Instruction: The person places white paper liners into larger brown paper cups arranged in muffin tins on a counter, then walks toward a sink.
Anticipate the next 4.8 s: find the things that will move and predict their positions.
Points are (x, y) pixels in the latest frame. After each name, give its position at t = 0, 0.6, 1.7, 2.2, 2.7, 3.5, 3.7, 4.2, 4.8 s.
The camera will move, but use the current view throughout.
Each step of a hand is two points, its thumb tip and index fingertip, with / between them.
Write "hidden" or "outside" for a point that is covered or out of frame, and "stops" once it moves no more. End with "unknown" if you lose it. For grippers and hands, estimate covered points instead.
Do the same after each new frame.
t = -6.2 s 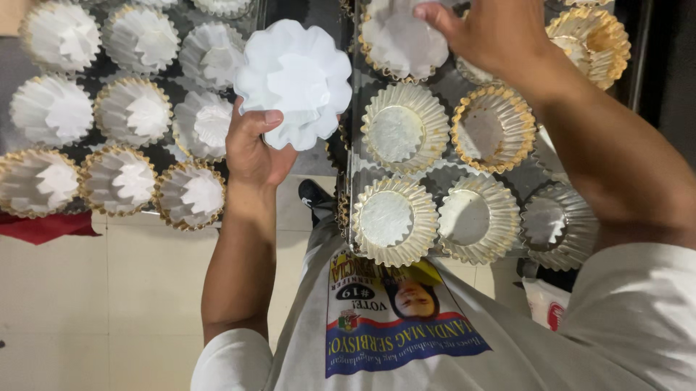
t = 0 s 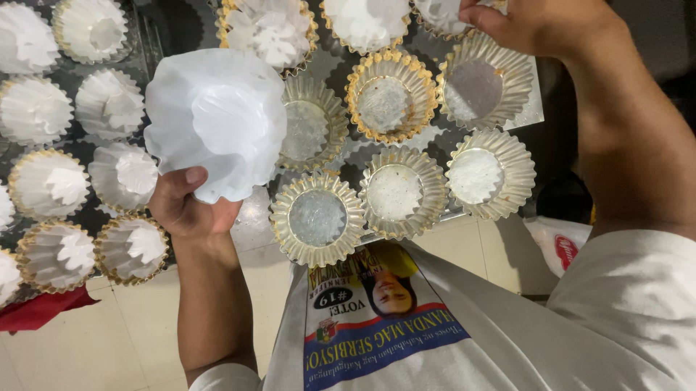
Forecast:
stack of white paper liners: (215, 125) (208, 120) (180, 132) (183, 130) (201, 128) (176, 182) (179, 178) (260, 175) (237, 171)
white paper liner: hidden hidden hidden hidden hidden hidden hidden (243, 171) (376, 98)
left hand: (197, 174)/(202, 114) (189, 174)/(196, 110) (171, 192)/(164, 115) (171, 187)/(165, 115) (192, 193)/(175, 118) (167, 224)/(160, 158) (168, 220)/(163, 152) (248, 220)/(235, 122) (224, 211)/(213, 117)

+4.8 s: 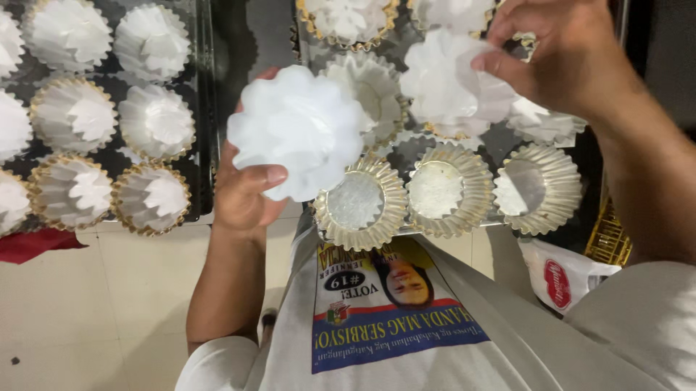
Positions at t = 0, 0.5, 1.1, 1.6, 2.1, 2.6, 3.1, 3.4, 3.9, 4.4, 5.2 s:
stack of white paper liners: (296, 133) (297, 141) (321, 163) (328, 161) (401, 183) (401, 187) (404, 192) (393, 181) (372, 179) (404, 194) (406, 194)
white paper liner: (455, 81) (443, 77) (457, 63) (476, 45) stops
white paper liner: hidden hidden (367, 142) (466, 144) (395, 128) stops
white paper liner: hidden hidden hidden hidden (423, 168) (448, 159) (457, 172) (503, 140) (461, 122) (458, 113) (458, 113)
white paper liner: hidden hidden hidden hidden hidden hidden hidden hidden hidden (461, 200) (504, 187)
left hand: (281, 171)/(278, 71) (287, 185)/(280, 77) (306, 205)/(299, 103) (316, 198)/(318, 103) (389, 222)/(406, 124) (384, 216)/(402, 123) (389, 222)/(409, 128) (374, 216)/(391, 124) (354, 216)/(362, 128) (391, 227)/(395, 132) (393, 232)/(406, 129)
right hand: (478, 57)/(501, 44) (434, 122)/(450, 100) (398, 98)/(407, 89) (440, 158)/(459, 124) (446, 144)/(456, 138) (470, 139)/(479, 127) (506, 158)/(479, 138) (535, 97)/(534, 93) (473, 113)/(502, 92) (449, 158)/(461, 149) (520, 139)/(527, 135)

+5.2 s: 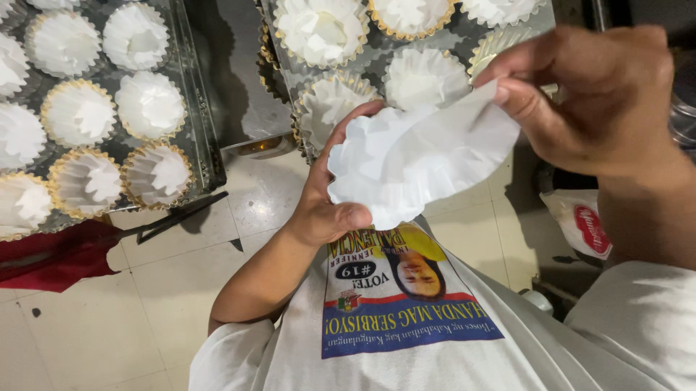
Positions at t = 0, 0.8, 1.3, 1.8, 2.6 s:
stack of white paper liners: (381, 172) (260, 206) (274, 225) (260, 251) (245, 274)
metal tray of fluted molds: (411, 46) (411, 46) (411, 46) (411, 46) (329, 25)
white paper liner: (500, 10) (500, 10) (500, 10) (500, 10) (436, 26)
white paper liner: (321, 27) (321, 27) (321, 27) (321, 27) (233, 73)
white paper liner: (411, 12) (411, 12) (411, 12) (411, 12) (323, 46)
white paper liner: (332, 106) (332, 106) (332, 106) (332, 106) (272, 156)
white paper liner: (425, 79) (425, 79) (425, 79) (425, 79) (360, 132)
white paper liner: (455, 141) (518, 68) (486, 84) (486, 84) (458, 121)
left hand: (369, 210)/(376, 108) (249, 199)/(264, 164) (263, 212)/(268, 182) (241, 239)/(251, 219) (231, 262)/(229, 245)
right hand: (490, 101)/(498, 97) (540, 62)/(570, 51) (495, 139)/(511, 85) (575, 18)/(543, 26) outside

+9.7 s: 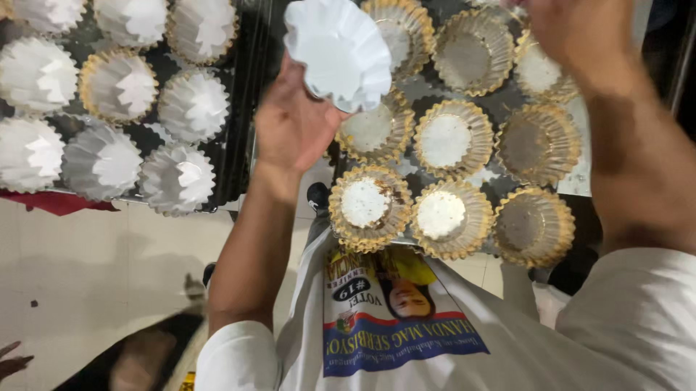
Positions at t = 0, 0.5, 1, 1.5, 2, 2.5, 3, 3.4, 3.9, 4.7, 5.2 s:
stack of white paper liners: (338, 52) (341, 42) (321, 43) (365, 44) (369, 46) (362, 47) (397, 56) (334, 50) (344, 79) (339, 76) (369, 101)
white paper liner: hidden (332, 39) (416, 28) (415, 33) (414, 39) (413, 45) (413, 45) (413, 45) (413, 45) (413, 45) hidden
white paper liner: hidden hidden hidden (379, 39) (422, 36) (469, 51) (478, 52) stops
white paper liner: hidden hidden hidden hidden hidden hidden (418, 51) (528, 61) (582, 55) stops
left hand: (295, 73)/(312, 24) (356, 85)/(304, 19) (321, 70)/(280, 29) (375, 86)/(325, 14) (383, 85)/(327, 14) (377, 94)/(329, 16) (408, 107)/(359, 24) (358, 94)/(305, 23) (364, 130)/(309, 45) (359, 118)/(312, 51) (371, 135)/(344, 65)
right hand: (508, 4)/(512, 4) (378, 103)/(362, 54) (452, 39)/(429, 34) (416, 60)/(407, 12) (444, 47)/(439, 29) (474, 85)/(457, 75) (430, 91)/(429, 55) (561, 64)/(539, 49) (474, 77)/(465, 48) (444, 92)/(452, 68) (434, 97)/(433, 64)

